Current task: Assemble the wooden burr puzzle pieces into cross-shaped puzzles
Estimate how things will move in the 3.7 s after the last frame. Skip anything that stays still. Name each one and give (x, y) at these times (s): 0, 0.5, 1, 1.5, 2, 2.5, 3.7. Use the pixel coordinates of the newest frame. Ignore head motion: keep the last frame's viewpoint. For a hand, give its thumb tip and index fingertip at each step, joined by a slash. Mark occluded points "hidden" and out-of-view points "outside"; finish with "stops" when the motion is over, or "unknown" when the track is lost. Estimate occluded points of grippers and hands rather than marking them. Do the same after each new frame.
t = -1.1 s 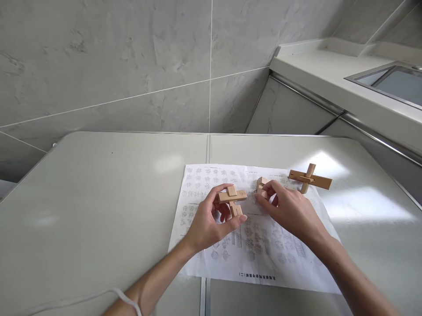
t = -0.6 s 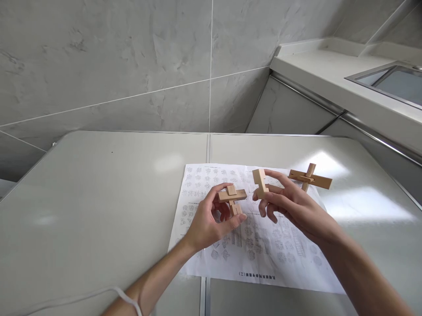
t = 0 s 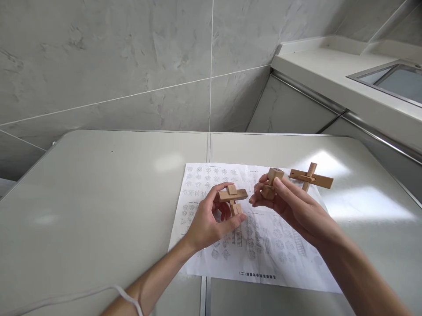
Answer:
partly assembled wooden burr puzzle: (232, 197) (232, 196) (233, 199) (236, 204) (238, 207) stops
notched wooden puzzle piece: (272, 183) (259, 194) (250, 200) (249, 203) (247, 207) stops
left hand: (248, 216)/(235, 187) (246, 213)/(232, 186) (251, 219)/(235, 186) (255, 227)/(242, 193) (256, 232)/(244, 195) (256, 232)/(243, 196) (252, 229)/(244, 186)
right hand: (274, 178)/(258, 185) (254, 197)/(253, 198) (250, 206)/(246, 202) (250, 209)/(246, 205) (252, 212)/(245, 209) (250, 211)/(244, 207) (247, 200)/(260, 223)

